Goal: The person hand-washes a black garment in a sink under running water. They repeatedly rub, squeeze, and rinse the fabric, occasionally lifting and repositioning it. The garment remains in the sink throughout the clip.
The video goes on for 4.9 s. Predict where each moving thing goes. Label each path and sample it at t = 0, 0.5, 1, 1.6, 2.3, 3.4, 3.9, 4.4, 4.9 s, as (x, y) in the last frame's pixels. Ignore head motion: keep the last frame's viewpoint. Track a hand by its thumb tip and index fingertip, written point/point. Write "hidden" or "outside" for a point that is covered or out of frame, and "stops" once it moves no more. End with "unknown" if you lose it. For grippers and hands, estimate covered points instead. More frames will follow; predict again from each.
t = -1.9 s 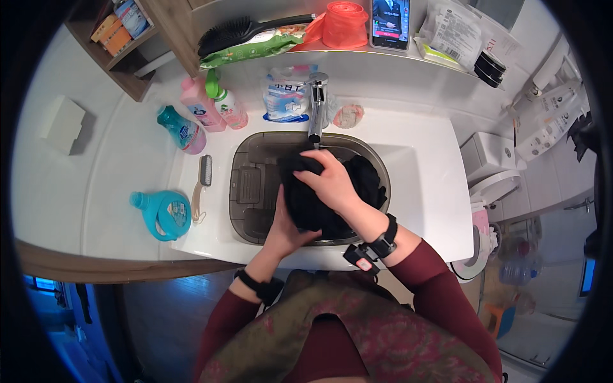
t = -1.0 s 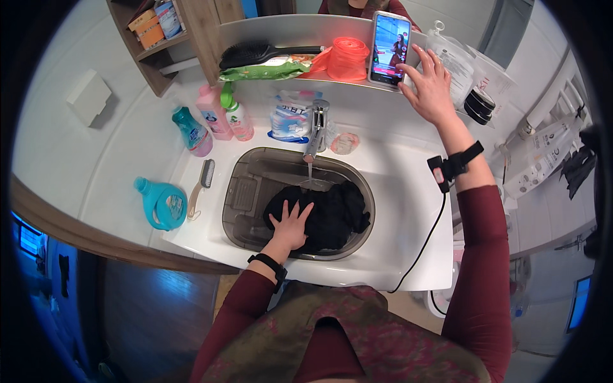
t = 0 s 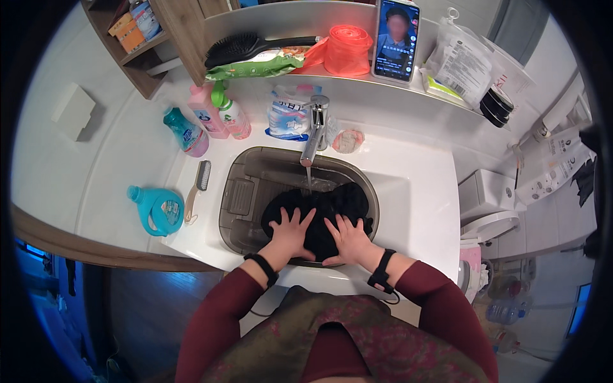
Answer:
black garment: (318, 218) (320, 220) (318, 220) (304, 213) (306, 214) (309, 210) (301, 215) (309, 214) (309, 213)
left hand: (310, 257)/(312, 210) (313, 211)/(308, 180) (293, 211)/(291, 203) (254, 192)/(251, 185) (317, 226)/(284, 184) (301, 244)/(302, 213) (305, 222)/(298, 209) (310, 237)/(295, 203) (267, 199)/(241, 175)
right hand: (326, 260)/(328, 219) (318, 206)/(336, 190) (335, 224)/(342, 198) (342, 234)/(344, 211) (300, 202)/(306, 188) (331, 179)/(327, 159) (312, 229)/(313, 195) (345, 208)/(339, 192) (373, 180)/(373, 156)

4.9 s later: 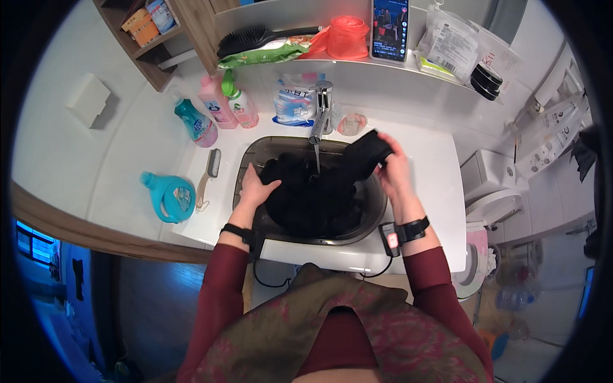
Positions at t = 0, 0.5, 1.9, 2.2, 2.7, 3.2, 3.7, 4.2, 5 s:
black garment: (318, 193) (316, 198) (326, 196) (341, 207) (336, 202) (312, 191) (289, 159) (293, 178) (321, 162)
left hand: (277, 183)/(251, 162) (274, 185)/(277, 170) (324, 188)/(325, 178) (343, 204)/(351, 189) (358, 211)/(339, 164) (284, 144)/(289, 147) (252, 86)/(264, 91) (239, 131)/(265, 132) (232, 126)/(250, 121)
right hand: (378, 156)/(376, 135) (367, 206)/(356, 188) (350, 210)/(346, 204) (365, 174)/(355, 169) (356, 186)/(357, 175) (332, 195)/(347, 153) (325, 183)/(334, 150) (324, 155)/(314, 146) (366, 164)/(366, 142)

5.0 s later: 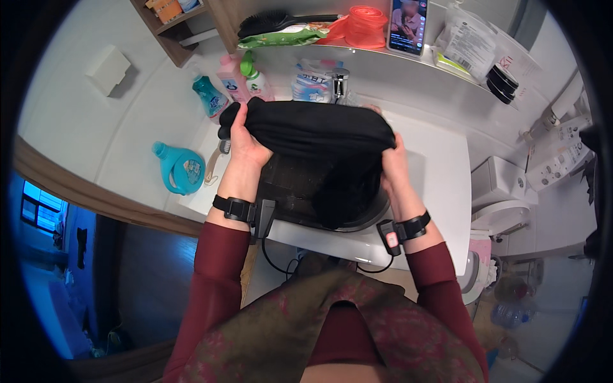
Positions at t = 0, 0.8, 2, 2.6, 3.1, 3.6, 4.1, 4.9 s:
black garment: (330, 146) (331, 185) (347, 190) (355, 180) (348, 189) (351, 183) (344, 188) (353, 184)
left hand: (247, 103)/(265, 99) (293, 166)/(301, 151) (327, 183)/(329, 151) (329, 218)/(337, 170) (330, 189)/(340, 149) (319, 219)/(330, 178) (329, 197)/(339, 155) (329, 222)/(331, 176)
right hand: (376, 153)/(378, 132) (347, 194)/(353, 168) (330, 171)/(348, 160) (332, 211)/(342, 181) (335, 184)/(349, 158) (333, 203)/(343, 177) (337, 173)/(348, 165) (339, 206)/(345, 177)

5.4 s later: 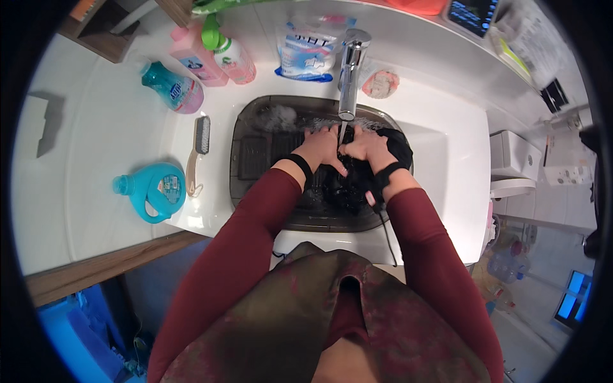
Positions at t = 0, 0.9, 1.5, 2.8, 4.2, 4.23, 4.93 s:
left hand: (340, 177)/(335, 129) (338, 196)/(337, 137) (334, 194)/(338, 143) (340, 189)/(372, 151) (332, 186)/(353, 167) (329, 192)/(349, 166) (336, 186)/(337, 127)
right hand: (342, 153)/(357, 130) (346, 164)/(355, 141) (350, 171)/(357, 151) (361, 189)/(380, 159) (356, 184)/(376, 159) (353, 188)/(369, 162) (343, 146)/(353, 135)

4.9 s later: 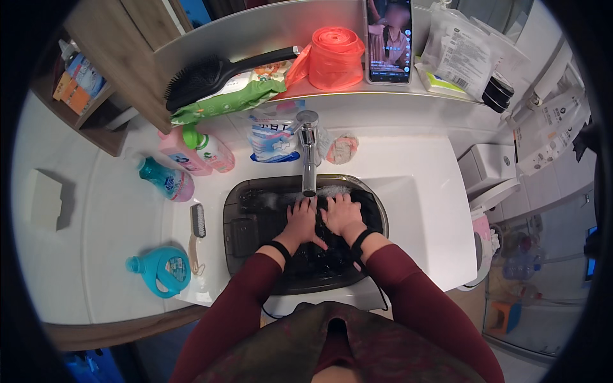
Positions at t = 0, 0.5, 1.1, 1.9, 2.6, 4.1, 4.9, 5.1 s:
black garment: (335, 235) (346, 231) (341, 227) (345, 230) (335, 231) (337, 230) (341, 223) (337, 229)
left hand: (324, 249)/(314, 197) (322, 272)/(317, 224) (320, 253)/(311, 206) (318, 274)/(321, 224) (315, 244)/(310, 200) (322, 246)/(308, 195) (328, 260)/(306, 210) (325, 246)/(307, 195)
right hand: (322, 213)/(330, 200) (333, 258)/(328, 240) (315, 233)/(317, 210) (329, 267)/(336, 235) (314, 223)/(328, 199) (323, 211)/(329, 203) (315, 239)/(316, 210) (310, 223)/(319, 200)

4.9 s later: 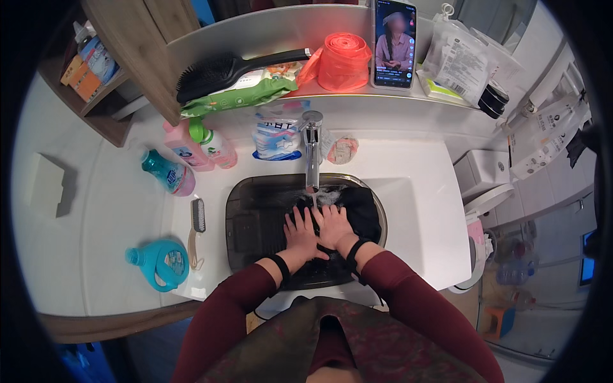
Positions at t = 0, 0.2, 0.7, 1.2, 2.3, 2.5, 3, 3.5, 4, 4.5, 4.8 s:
left hand: (326, 258)/(305, 208) (323, 245)/(306, 194) (334, 232)/(319, 189) (328, 266)/(322, 215) (317, 271)/(304, 226) (323, 262)/(305, 215) (310, 232)/(307, 189) (315, 273)/(317, 222) (319, 262)/(307, 208) (317, 250)/(310, 211) (318, 271)/(320, 230)
right hand: (313, 237)/(315, 209) (309, 221)/(318, 199) (339, 216)/(343, 204) (332, 258)/(331, 223) (313, 260)/(312, 230) (315, 249)/(313, 217) (309, 214)/(314, 190) (328, 262)/(327, 232) (320, 246)/(319, 206) (324, 249)/(326, 216) (342, 265)/(327, 247)

